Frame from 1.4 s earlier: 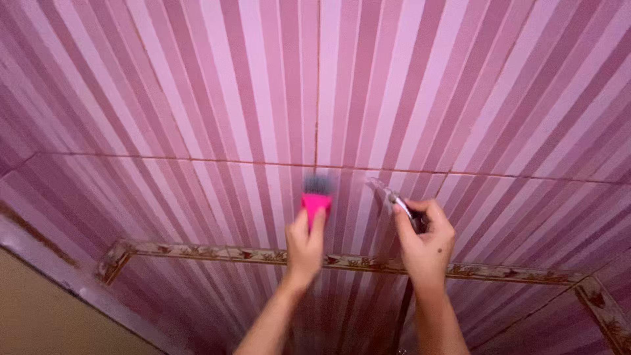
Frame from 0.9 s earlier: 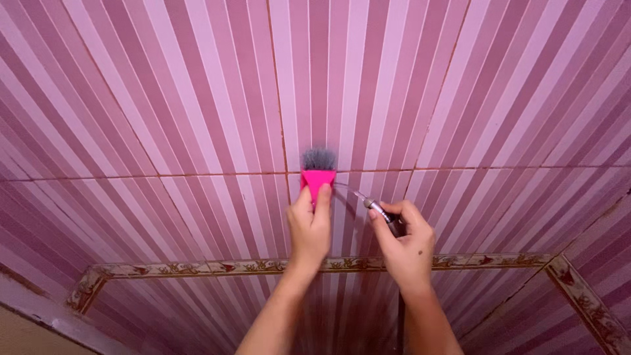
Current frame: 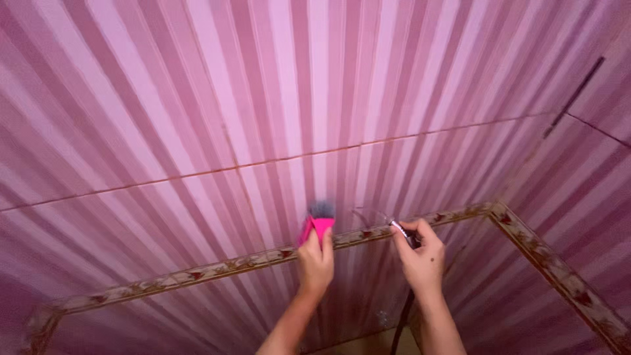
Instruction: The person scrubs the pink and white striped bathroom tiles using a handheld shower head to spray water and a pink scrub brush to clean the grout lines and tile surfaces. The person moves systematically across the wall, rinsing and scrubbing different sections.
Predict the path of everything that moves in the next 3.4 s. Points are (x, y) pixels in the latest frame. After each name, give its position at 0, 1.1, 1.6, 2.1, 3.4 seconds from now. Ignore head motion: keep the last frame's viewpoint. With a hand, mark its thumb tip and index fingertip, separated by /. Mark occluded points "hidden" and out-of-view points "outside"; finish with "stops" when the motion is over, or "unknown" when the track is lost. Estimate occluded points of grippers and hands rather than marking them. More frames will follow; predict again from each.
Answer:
pink scrub brush: (318, 226) (394, 237) (431, 233) (449, 226) (462, 228)
chrome handheld sprayer with hose: (404, 233) (466, 257) (489, 264) (507, 274) (517, 258)
left hand: (328, 229)/(326, 227) (398, 250)/(402, 243) (440, 245)/(436, 240) (467, 237)/(455, 236) (480, 237)/(474, 236)
right hand: (394, 227)/(399, 226) (460, 255)/(463, 248) (485, 262)/(486, 258) (504, 271)/(505, 267) (514, 257)/(518, 252)

